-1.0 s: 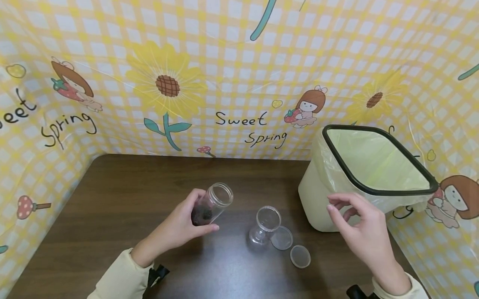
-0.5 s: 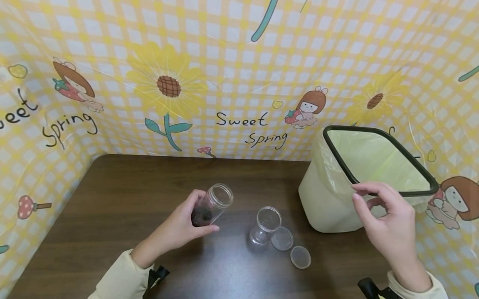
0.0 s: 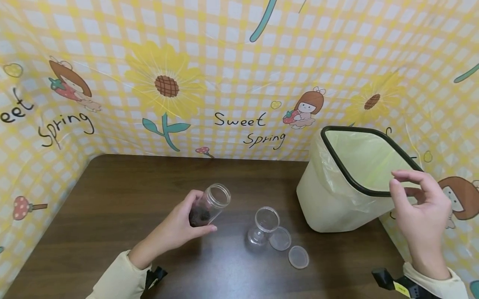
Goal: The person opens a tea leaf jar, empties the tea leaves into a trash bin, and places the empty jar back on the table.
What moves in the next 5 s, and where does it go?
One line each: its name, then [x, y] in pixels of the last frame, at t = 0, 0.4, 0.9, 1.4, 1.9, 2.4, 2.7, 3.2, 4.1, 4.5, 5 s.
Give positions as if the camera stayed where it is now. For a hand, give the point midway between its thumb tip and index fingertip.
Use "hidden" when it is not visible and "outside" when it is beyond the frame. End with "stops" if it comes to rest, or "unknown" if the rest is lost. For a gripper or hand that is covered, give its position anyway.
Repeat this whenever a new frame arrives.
clear plastic tea jar: [210, 207] [210, 207] [211, 207] [212, 205] [216, 207] [218, 199] [224, 193] [232, 184] [257, 165] [270, 161] [292, 158]
left hand: [206, 213] [205, 212] [207, 212] [207, 211] [209, 213] [212, 203] [218, 198] [225, 192] [247, 172] [259, 167] [279, 163]
right hand: [382, 176] [400, 171] [410, 170] [413, 175] [413, 176] [416, 178] stops

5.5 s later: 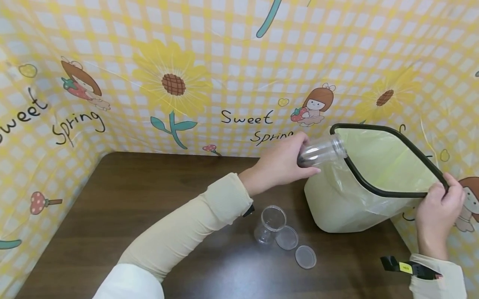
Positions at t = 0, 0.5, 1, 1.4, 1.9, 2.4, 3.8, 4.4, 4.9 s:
clear plastic tea jar: [322, 153] [342, 150] [349, 147] [355, 145] [353, 143] [351, 139] [349, 134] [349, 134] [353, 137]
left hand: [305, 158] [320, 154] [326, 149] [332, 144] [332, 137] [331, 126] [338, 120] [340, 120] [349, 124]

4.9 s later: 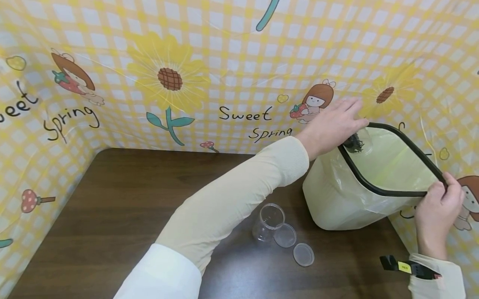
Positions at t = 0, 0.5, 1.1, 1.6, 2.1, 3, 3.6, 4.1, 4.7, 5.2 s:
clear plastic tea jar: [353, 135] [356, 138] [359, 145] [359, 145] [358, 143] [358, 143] [358, 140] [357, 139] [358, 138] [358, 135]

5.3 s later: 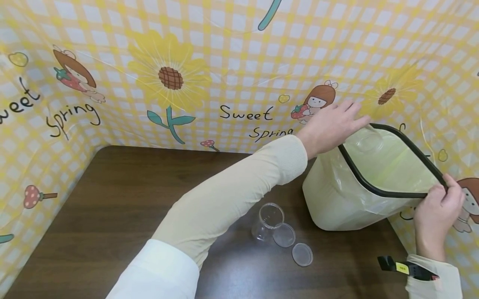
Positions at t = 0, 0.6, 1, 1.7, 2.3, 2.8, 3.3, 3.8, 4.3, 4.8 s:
clear plastic tea jar: [358, 137] [361, 136] [360, 133] [356, 126] [347, 121] [334, 122] [324, 123] [314, 124] [303, 129] [293, 131]
left hand: [347, 120] [341, 127] [335, 126] [333, 123] [324, 122] [313, 125] [304, 129] [296, 128] [287, 134] [281, 137]

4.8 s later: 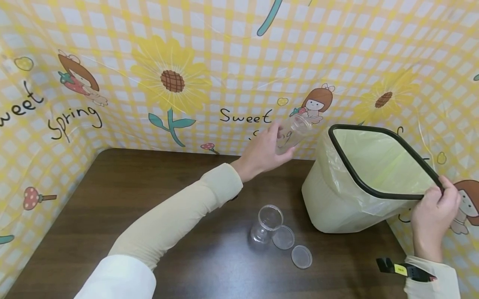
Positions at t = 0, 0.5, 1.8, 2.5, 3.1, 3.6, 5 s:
clear plastic tea jar: [293, 133] [283, 134] [257, 154] [250, 160] [242, 168] [236, 176] [218, 218]
left hand: [280, 139] [272, 139] [250, 158] [245, 165] [237, 171] [233, 180] [216, 221]

